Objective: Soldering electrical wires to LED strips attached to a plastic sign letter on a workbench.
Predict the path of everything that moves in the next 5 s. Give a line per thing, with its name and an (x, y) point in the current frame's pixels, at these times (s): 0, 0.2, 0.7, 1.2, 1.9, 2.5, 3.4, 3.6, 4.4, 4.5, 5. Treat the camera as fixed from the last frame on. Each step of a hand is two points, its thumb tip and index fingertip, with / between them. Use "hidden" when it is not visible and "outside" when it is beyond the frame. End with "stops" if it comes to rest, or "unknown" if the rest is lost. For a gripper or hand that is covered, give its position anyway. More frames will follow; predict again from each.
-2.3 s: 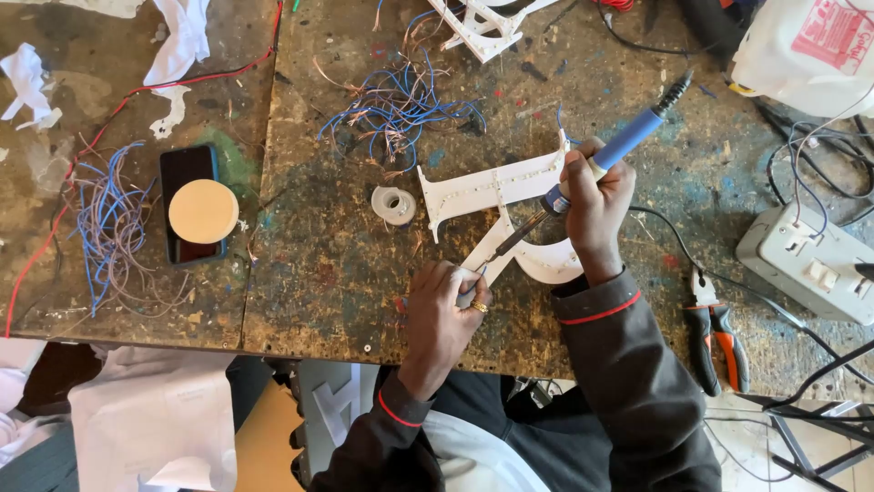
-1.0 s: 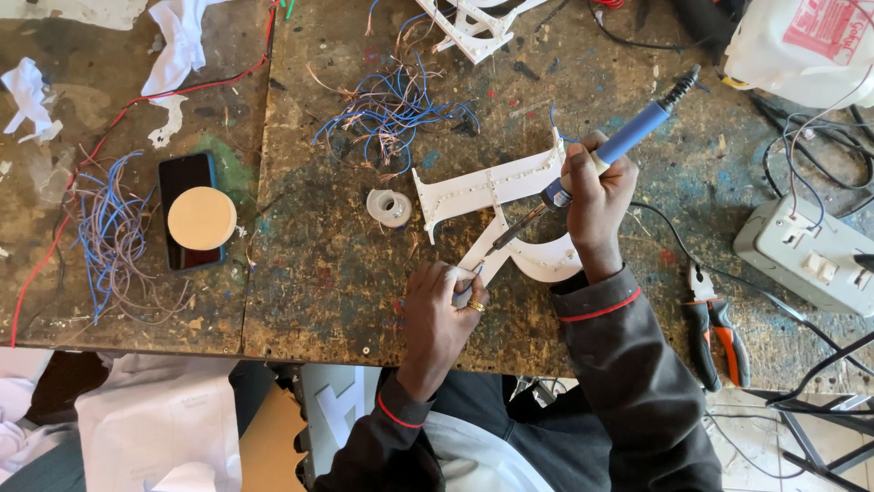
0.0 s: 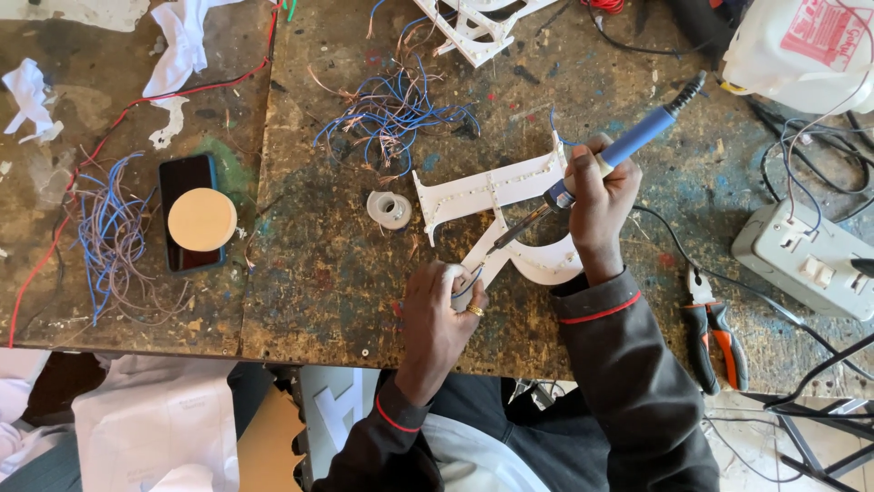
blue soldering iron: (593, 168) (624, 160) (720, 163) (690, 156) (716, 151) (652, 146) hidden hidden (698, 107) stops
white letter R: (501, 216) (502, 218) (507, 219) outside outside stops
white letter S: hidden hidden hidden outside outside outside outside outside (476, 328) (480, 331) (462, 348)
white letter G: hidden hidden hidden outside outside outside outside (724, 410) (469, 368) (469, 370) (445, 424)
left hand: (475, 283)/(466, 279) (490, 291)/(456, 268) (485, 303)/(453, 262) (484, 31)/(443, 7) outside outside (806, 191)/outside (541, 359)/(661, 373) (427, 389)/(426, 358) (425, 370)/(438, 353) (342, 283)/(361, 257)
right hand: (579, 144)/(572, 177) (610, 134)/(599, 161) (757, 128)/(744, 143) (723, 123)/(708, 141) (720, 135)/(713, 160) outside (771, 80)/(737, 100) (689, 76)/(663, 93) (732, 110)/(715, 85) (734, 111)/(714, 86) (729, 116)/(708, 91)

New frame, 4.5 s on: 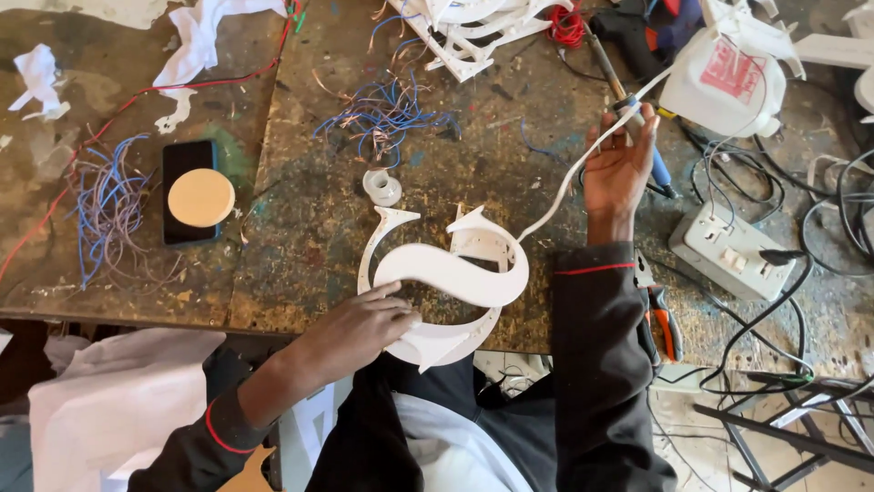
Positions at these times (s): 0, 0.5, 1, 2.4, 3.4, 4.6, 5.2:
blue soldering iron: (634, 118) (633, 121) (632, 126) (620, 130) (601, 133) (632, 134) (636, 133)
white letter S: (451, 275) (436, 233) (450, 274) (485, 369) (485, 369) (489, 290) (505, 262)
white letter G: (440, 339) (415, 388) (415, 388) (415, 388) (415, 388) (503, 372) (487, 330)
long white strip: (584, 159) (577, 150) (574, 164) (585, 133) (726, 184) stops
left hand: (400, 335)/(412, 321) (332, 232)/(349, 216) (377, 287)/(358, 278) (521, 220)/(518, 221) (619, 313)/(668, 268) (490, 400)/(507, 333) (486, 346)/(511, 310)
right hand: (660, 121)/(646, 103) (656, 125)/(642, 107) (655, 124)/(641, 108) (643, 125)/(629, 109) (607, 126)/(603, 117) (650, 126)/(642, 118) (657, 129)/(645, 122)

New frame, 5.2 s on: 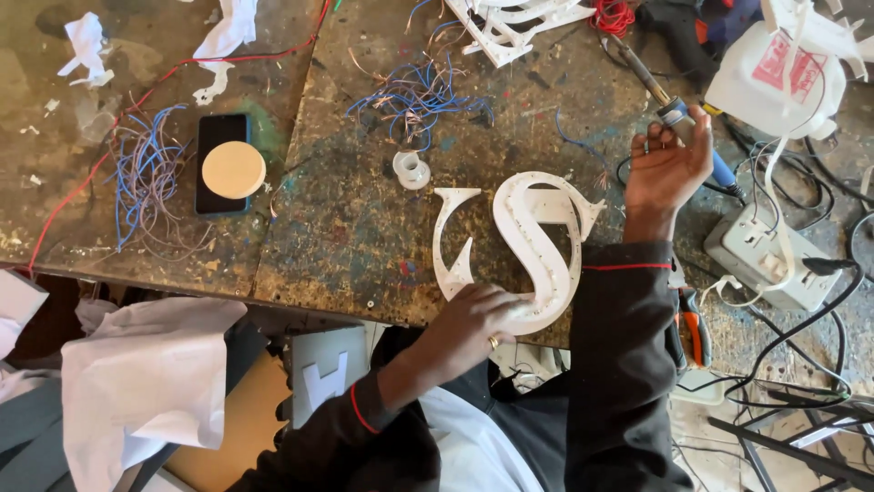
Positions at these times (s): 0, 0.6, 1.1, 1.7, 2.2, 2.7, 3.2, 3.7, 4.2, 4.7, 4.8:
blue soldering iron: (680, 123) (673, 121) (664, 123) (653, 127) (663, 144) (669, 149) (664, 149) (664, 144) (654, 144) stops
white letter S: (533, 249) (513, 241) stops
white letter G: (508, 317) (490, 287) (472, 279) stops
small solder spool: (411, 169) (411, 169) (415, 176) hidden hidden hidden (414, 188) stops
tangle of short blue and brown wires: (417, 100) (417, 100) (417, 100) (417, 100) (417, 100) (417, 100) (440, 88) (439, 90) (444, 77) (432, 49) (443, 48)
left hand: (506, 334)/(534, 298) (483, 311)/(475, 282) (399, 179)/(418, 173) (447, 170)/(458, 144) (436, 175)/(456, 173) (424, 184)/(443, 172) (434, 113)/(442, 104) (435, 60)/(437, 58) (444, 61)/(444, 53) (407, 29)/(414, 27) (403, 23)/(408, 21)
right hand: (704, 119)/(690, 111) (701, 121)/(683, 107) (689, 119)/(674, 106) (681, 116)/(661, 109) (693, 123)/(663, 131) (694, 127)/(667, 134) (686, 127)/(658, 134) (686, 122)/(656, 128) (674, 122)/(646, 131) stops

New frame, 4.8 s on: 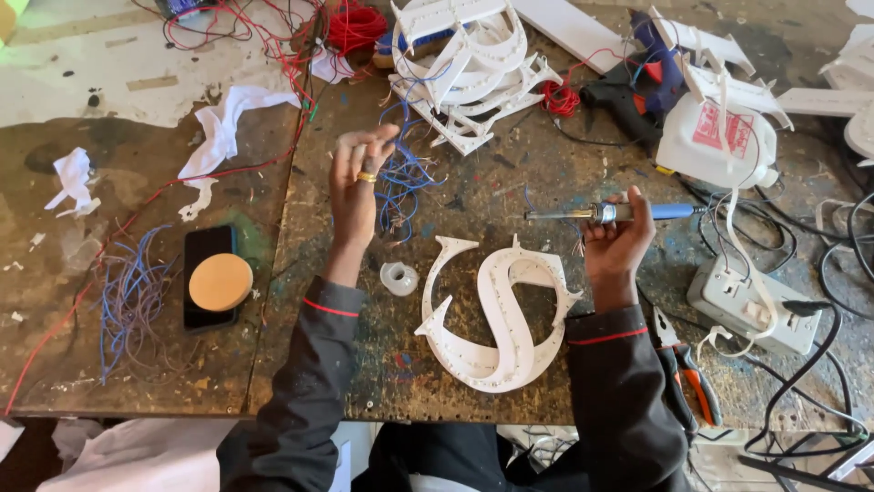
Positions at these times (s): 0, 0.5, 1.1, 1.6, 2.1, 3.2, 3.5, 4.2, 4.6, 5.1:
blue soldering iron: (617, 212) (620, 212) (621, 211) (603, 196) (573, 202) (520, 215) (508, 215) (531, 203) (540, 164) (509, 197)
short brown wire: hidden hidden hidden (359, 154) (391, 241) (486, 241) (481, 241) (411, 213) (370, 282) (389, 283)
left hand: (372, 142)/(377, 138) (369, 152)/(369, 151) (357, 155)/(369, 135) (381, 152)/(386, 147) (460, 199)/(466, 203) (483, 240)/(484, 246) (481, 245)/(478, 238) (432, 209)/(425, 202) (371, 294)/(385, 298) (393, 286)/(387, 287)
right hand: (634, 192)/(610, 200) (634, 194)/(610, 201) (633, 191)/(610, 204) (618, 188)/(604, 178) (555, 210)/(565, 205) (496, 234)/(508, 234) (490, 236)/(503, 234) (516, 210)/(524, 211) (557, 155)/(538, 162) (518, 174)/(497, 192)

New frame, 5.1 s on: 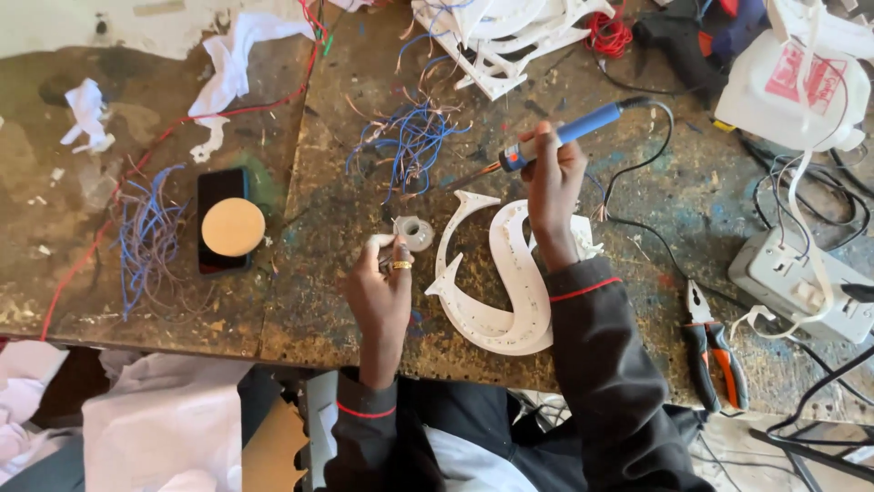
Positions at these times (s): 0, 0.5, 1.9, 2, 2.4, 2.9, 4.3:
blue soldering iron: (533, 149) (529, 156) (526, 162) (526, 162) (526, 164) (530, 162) (682, 153)
short brown wire: (396, 239) (415, 248) (418, 252) (418, 252) (419, 253) (419, 253) (449, 317)
left hand: (400, 242)/(394, 243) (418, 251)/(417, 256) (423, 259)/(420, 262) (422, 259)/(420, 260) (424, 259)/(420, 262) (425, 259)/(421, 263) (458, 326)/(458, 319)
right hand: (545, 122)/(519, 143) (535, 130)/(508, 150) (539, 132)/(513, 158) (539, 134)/(514, 159) (538, 134)/(513, 160) (543, 132)/(517, 159) (719, 128)/(688, 139)

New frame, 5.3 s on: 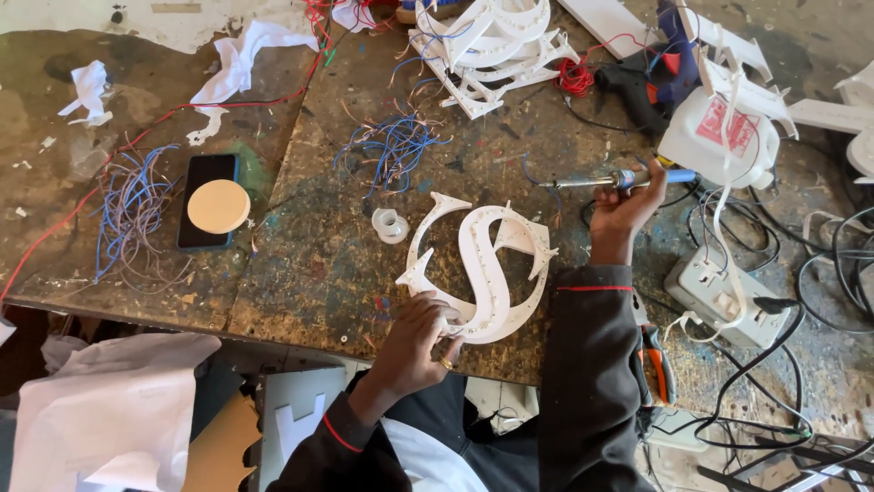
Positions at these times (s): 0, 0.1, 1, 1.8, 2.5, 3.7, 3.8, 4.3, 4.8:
blue soldering iron: (630, 179) (630, 177) (598, 173) (536, 183) (530, 189) (510, 198) stops
short brown wire: (445, 328) (446, 327) (447, 305) (453, 282) (456, 294) stops
left hand: (459, 336)/(448, 336) (462, 337)/(448, 337) (457, 321)/(446, 319) (449, 293)/(453, 277) (462, 294)/(458, 295) stops
right hand: (658, 159)/(635, 167) (659, 158)/(636, 166) (616, 142)/(596, 164) (534, 154)/(527, 183) (525, 160)/(520, 190) (499, 169)/(499, 201) stops

